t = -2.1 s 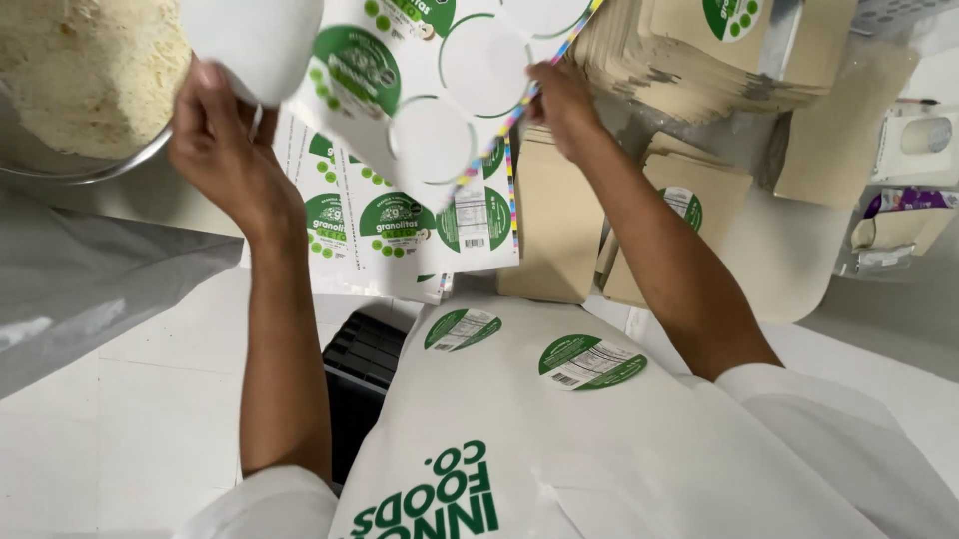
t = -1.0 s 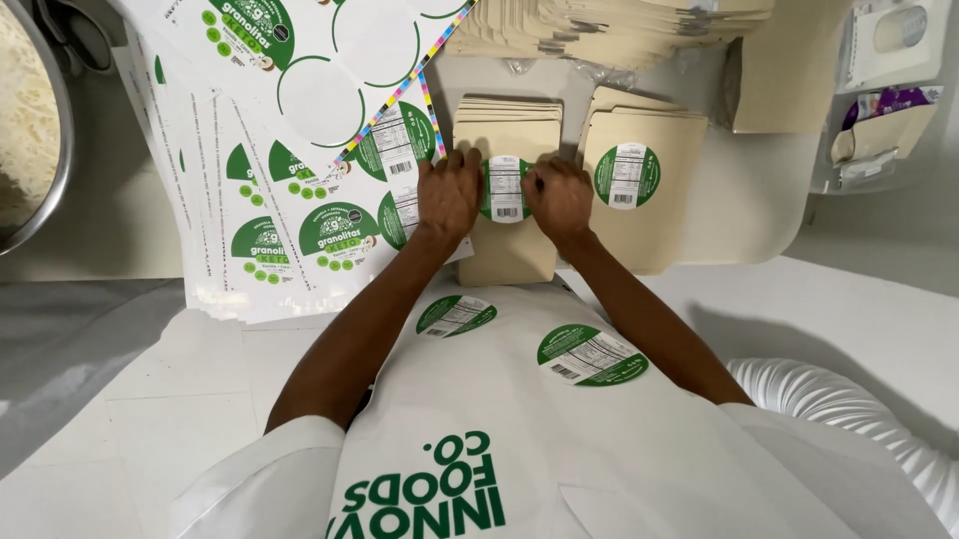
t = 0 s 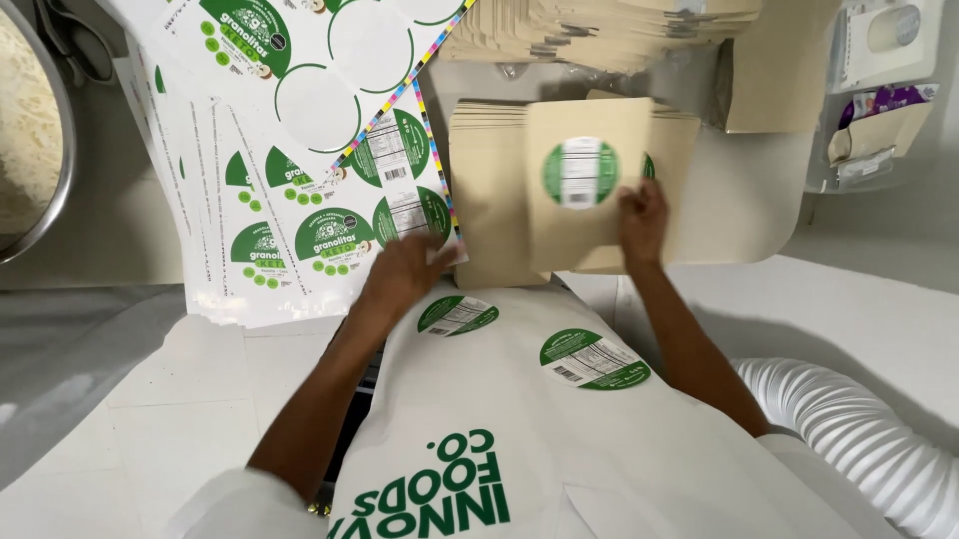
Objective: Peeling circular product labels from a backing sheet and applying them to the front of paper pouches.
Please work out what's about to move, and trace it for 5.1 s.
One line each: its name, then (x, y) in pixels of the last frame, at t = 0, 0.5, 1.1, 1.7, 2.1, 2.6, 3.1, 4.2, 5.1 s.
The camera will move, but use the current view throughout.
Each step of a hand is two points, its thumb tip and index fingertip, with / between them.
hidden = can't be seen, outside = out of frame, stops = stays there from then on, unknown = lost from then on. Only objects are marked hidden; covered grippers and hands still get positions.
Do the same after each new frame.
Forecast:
white sheet of green labels: (357, 187) (357, 187) (357, 187) (357, 187) (357, 187) (357, 187) (357, 187) (357, 187) (321, 155)
round green nutrition label: (580, 172) (625, 181) (625, 181) (625, 181) hidden hidden hidden hidden hidden
round green nutrition label: (457, 316) (494, 220) (499, 192) (514, 189) (642, 169) (641, 172) (641, 172) hidden hidden
round green nutrition label: (593, 359) (593, 359) (593, 359) (593, 359) (588, 362) (511, 203) (501, 194) (629, 173) (629, 173)
round green nutrition label: (390, 148) (390, 148) (390, 148) (390, 148) (390, 148) (390, 148) (390, 148) (390, 148) (376, 134)
kraft paper pouch: (587, 186) (637, 194) (637, 194) (637, 194) hidden hidden hidden hidden hidden
kraft paper pouch: (489, 202) (489, 202) (489, 202) (519, 206) (638, 188) (643, 188) (643, 188) hidden hidden
left hand: (457, 249)/(443, 246) (468, 188)/(460, 193) (472, 171)/(462, 173) (484, 151)/(480, 138) (574, 338)/(570, 338) (483, 181)/(480, 189) (471, 173)/(465, 155) (448, 260)/(446, 242) (428, 211)/(408, 174)
right hand: (626, 192)/(632, 189) (539, 186)/(521, 210) (521, 166)/(539, 176) (542, 223)/(570, 213) (669, 203)/(696, 200) (537, 176)/(539, 201) (518, 162)/(539, 167) (583, 189)/(581, 184) (436, 217)/(433, 225)

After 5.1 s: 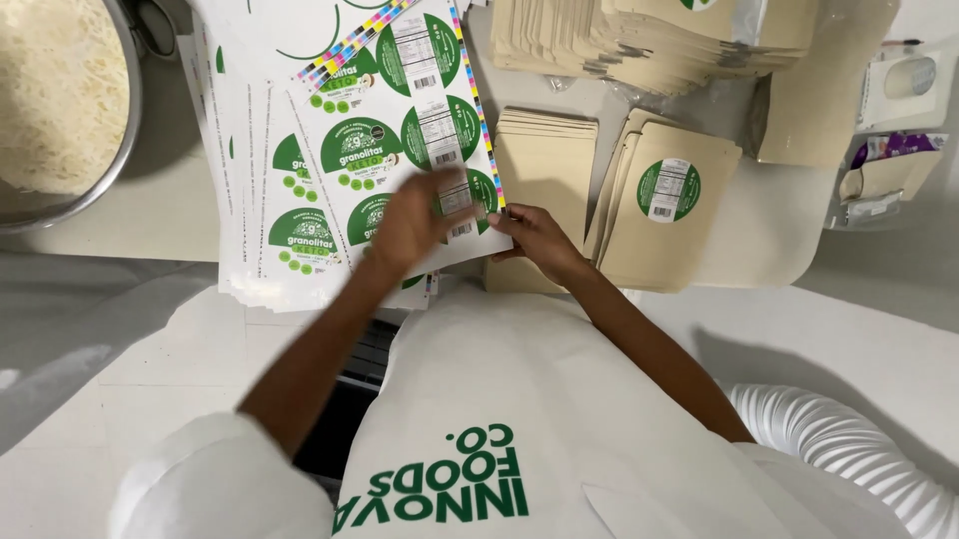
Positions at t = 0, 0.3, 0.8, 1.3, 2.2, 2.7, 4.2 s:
white sheet of green labels: (382, 147) (386, 148) (392, 152) (407, 168) (480, 164) (471, 173) (344, 54)
round green nutrition label: (465, 201) (459, 206) (408, 181) (608, 380) stops
round green nutrition label: (441, 132) (446, 138) (455, 127) (467, 148) (483, 350) (484, 333) (484, 333)
round green nutrition label: (417, 55) (428, 61) (428, 52) (444, 71) (522, 73) (515, 83) (539, 212)
left hand: (483, 210)/(464, 173) (469, 234)/(470, 218) (366, 197)/(374, 189) (507, 251)/(497, 219) (449, 421)/(482, 358) (504, 149)/(513, 129) (521, 192)/(509, 199)
right hand: (489, 217)/(482, 225) (473, 230)/(469, 228) (511, 234)/(505, 233) (490, 191)/(484, 172) (514, 137)/(540, 118) (514, 168)/(508, 126) (577, 192)/(577, 218)

